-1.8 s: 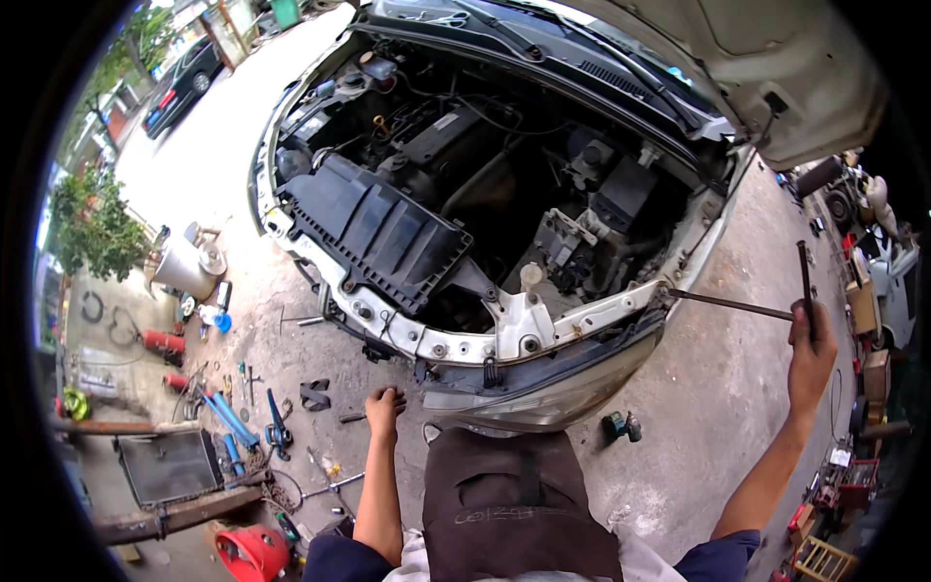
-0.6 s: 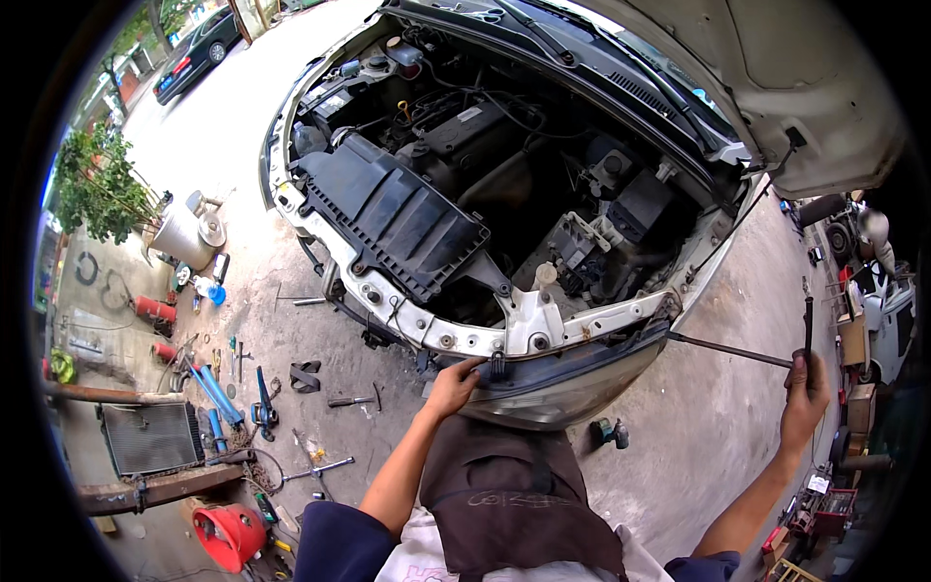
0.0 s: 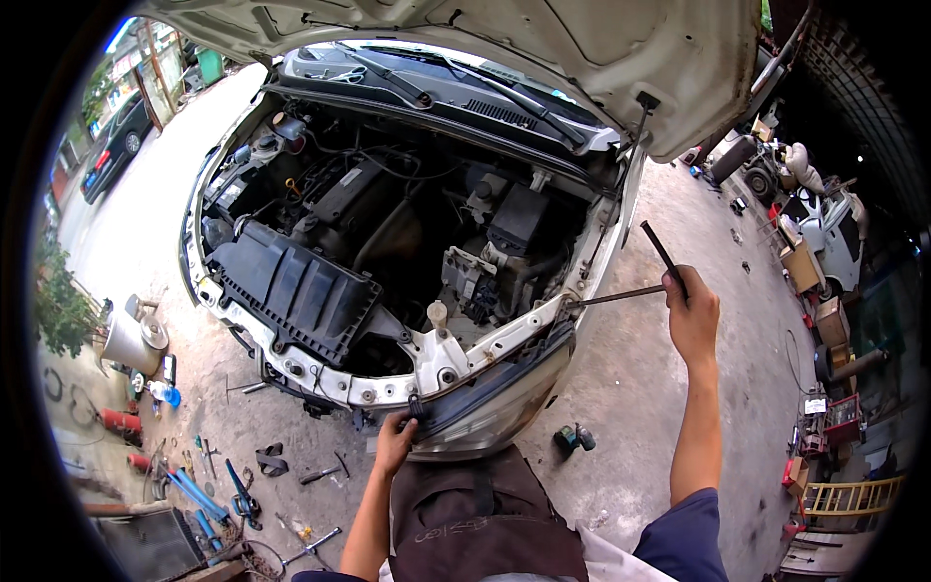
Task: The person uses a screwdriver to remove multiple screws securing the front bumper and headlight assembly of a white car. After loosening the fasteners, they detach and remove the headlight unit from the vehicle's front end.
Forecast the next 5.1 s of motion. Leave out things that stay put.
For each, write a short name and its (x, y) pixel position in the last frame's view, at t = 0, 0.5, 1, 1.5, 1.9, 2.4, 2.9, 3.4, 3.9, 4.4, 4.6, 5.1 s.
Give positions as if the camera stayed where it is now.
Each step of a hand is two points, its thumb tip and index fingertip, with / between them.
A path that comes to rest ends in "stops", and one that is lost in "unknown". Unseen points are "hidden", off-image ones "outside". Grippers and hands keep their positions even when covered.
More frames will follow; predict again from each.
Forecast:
black T-handle socket wrench: (640, 292) (618, 260) (616, 253) (620, 234) (633, 242) (629, 245) (626, 255) (628, 265) (636, 290) (626, 261) (624, 254) (630, 241)
left hand: (415, 421)/(411, 414) (414, 420)/(409, 417) (409, 410)/(408, 421) (405, 401)/(389, 389) (638, 214)/(620, 217) (642, 243)/(623, 261) (657, 255)/(653, 281) (683, 265)/(682, 268) (679, 214)/(678, 206) (654, 212)/(616, 217) (637, 209)/(599, 220) (641, 263)/(633, 271)
right hand: (667, 277)/(672, 279) (640, 226)/(648, 230) (624, 213)/(637, 218) (608, 222)/(626, 223) (614, 235)/(624, 228) (677, 225)/(670, 219) (622, 197)/(615, 203) (605, 208)/(614, 214) (637, 252)/(641, 255) (635, 268)/(646, 282) (653, 253)/(654, 258) (666, 167)/(649, 180)

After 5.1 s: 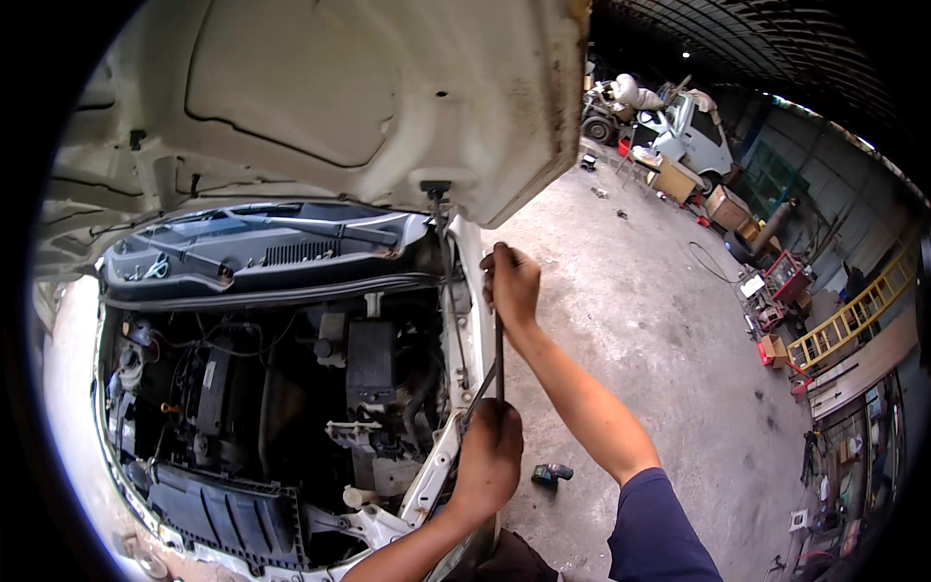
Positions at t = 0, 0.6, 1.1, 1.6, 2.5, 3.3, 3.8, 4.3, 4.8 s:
black T-handle socket wrench: (492, 372) (502, 385) (498, 348) (463, 393) (492, 383) (463, 354) (468, 378) (476, 376) (479, 389)
left hand: (513, 409)/(509, 418) (567, 370)/(575, 385) (545, 340)/(542, 333) (527, 357)/(526, 353) (486, 399)/(464, 409) (497, 306)/(503, 297) (426, 336)/(439, 336) (499, 336)/(474, 342) (491, 423)/(486, 418)
right hand: (500, 243)/(487, 268) (434, 366)/(435, 367) (400, 436)/(425, 412) (381, 440)/(397, 428) (545, 314)/(528, 320) (398, 409)/(410, 405) (386, 427)/(407, 432) (453, 450)/(469, 442) (485, 294)/(469, 332)

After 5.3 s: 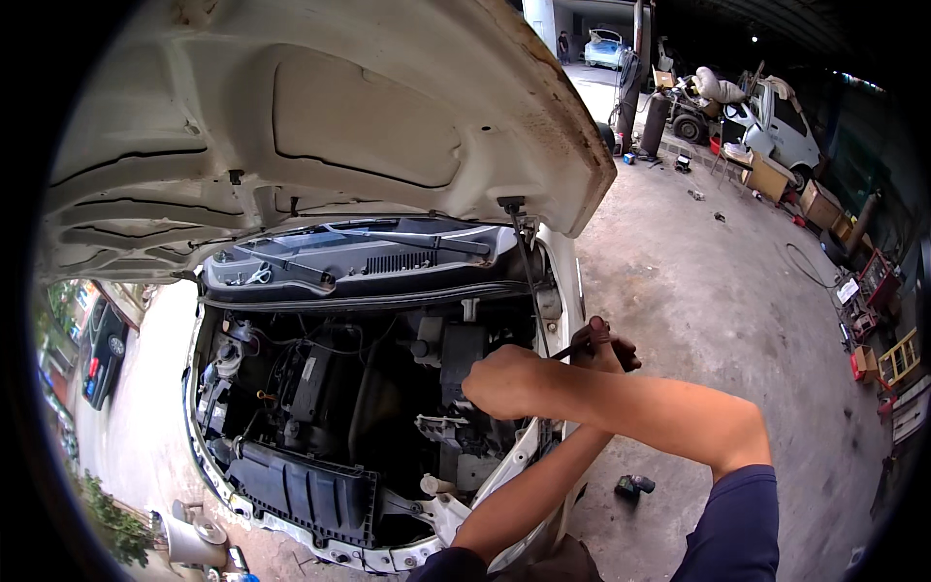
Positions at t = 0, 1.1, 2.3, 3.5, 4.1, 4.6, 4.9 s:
black T-handle socket wrench: (563, 355) (568, 371) (548, 373) (571, 391) (554, 409) (564, 400) (580, 379)
left hand: (595, 317)/(609, 332) (614, 325)/(584, 342) (651, 374)/(650, 382) (561, 435)/(564, 420) (563, 420)/(559, 408) stops
right hand: (493, 399)/(506, 396) (532, 419)/(532, 414) (529, 400)/(535, 394) (522, 354)/(544, 366) (519, 400)/(529, 393) (573, 366)/(581, 351) (630, 343)/(604, 328)

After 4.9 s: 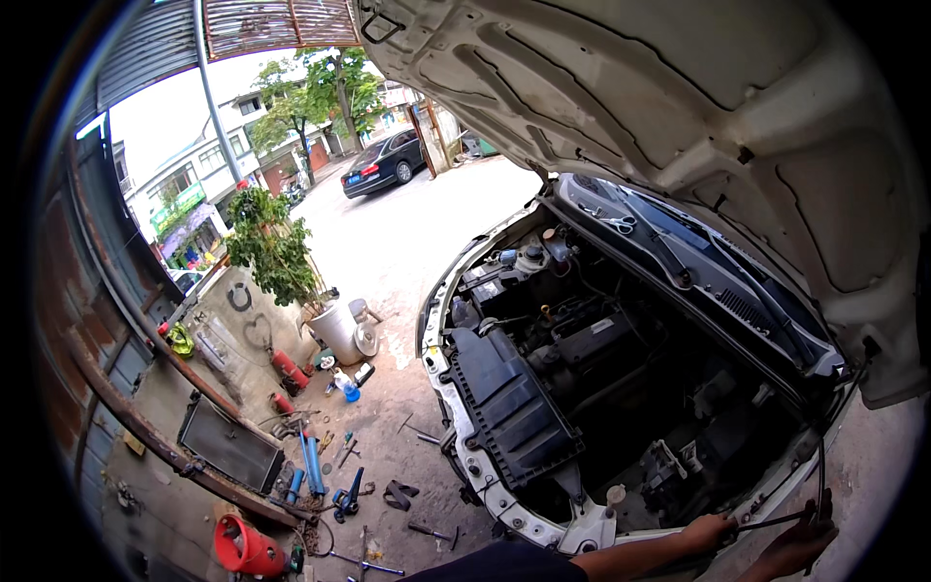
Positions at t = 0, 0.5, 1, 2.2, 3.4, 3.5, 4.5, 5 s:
black T-handle socket wrench: (775, 521) (763, 523) (768, 511) (762, 524) hidden hidden (772, 549) outside
left hand: (724, 540)/(730, 529) (715, 534)/(722, 524) (725, 533)/(725, 528) (726, 538)/(728, 531) (735, 537)/(744, 525) (736, 537)/(744, 525) (722, 547)/(726, 538) (758, 404)/(750, 400)
right hand: (833, 521)/(833, 495) (792, 481)/(796, 475) (832, 502)/(829, 496) (816, 467)/(803, 458) (801, 469)/(775, 474) (797, 471)/(773, 478) (806, 531)/(809, 527) unknown

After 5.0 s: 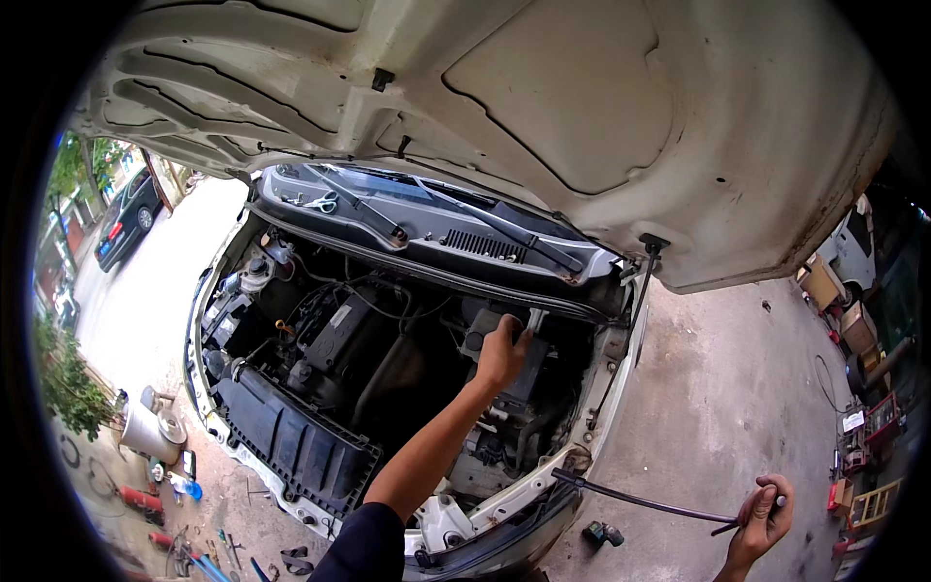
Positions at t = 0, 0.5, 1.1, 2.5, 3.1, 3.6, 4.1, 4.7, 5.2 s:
black T-handle socket wrench: (672, 509) (554, 429) (703, 490) hidden hidden hidden hidden hidden hidden
car headlight assembly: (516, 547) (516, 547) (516, 547) (490, 551) (491, 565) outside outside outside outside
left hand: (530, 334)/(519, 333) (437, 305)/(451, 304) (446, 547)/(440, 532) (379, 561)/(383, 562) (396, 569)/(403, 566) outside outside outside outside
right hand: (769, 489)/(761, 484) (646, 442)/(635, 435) (765, 537)/(750, 531) (563, 502)/(587, 493) (583, 503)/(598, 505) (552, 522)/(566, 520) (588, 574)/(587, 575) outside outside

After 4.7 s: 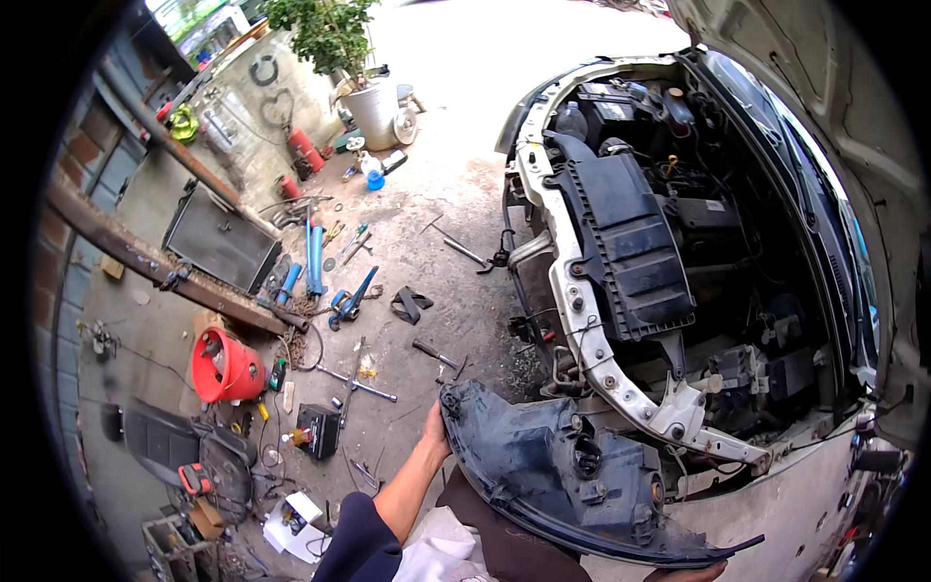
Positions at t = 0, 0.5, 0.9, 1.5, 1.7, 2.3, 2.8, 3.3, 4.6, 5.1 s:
car headlight assembly: (567, 477) (438, 566) outside outside (260, 575) (267, 541) (266, 529) (264, 528) hidden hidden
left hand: (449, 393)/(472, 394) (353, 543)/(361, 530) outside/(343, 577) outside outside (269, 566)/(273, 567) (277, 547)/(286, 558) (297, 525)/(301, 524) (389, 577)/(389, 574) (435, 566)/(434, 562)
right hand: (714, 552)/(710, 551) (635, 519)/(665, 484) (539, 516)/(551, 480) (267, 496)/(288, 509) (247, 498)/(265, 505) (305, 482)/(320, 489) (304, 485)/(319, 486) (320, 499)/(330, 496) (547, 557)/(549, 557) (583, 572)/(580, 573)

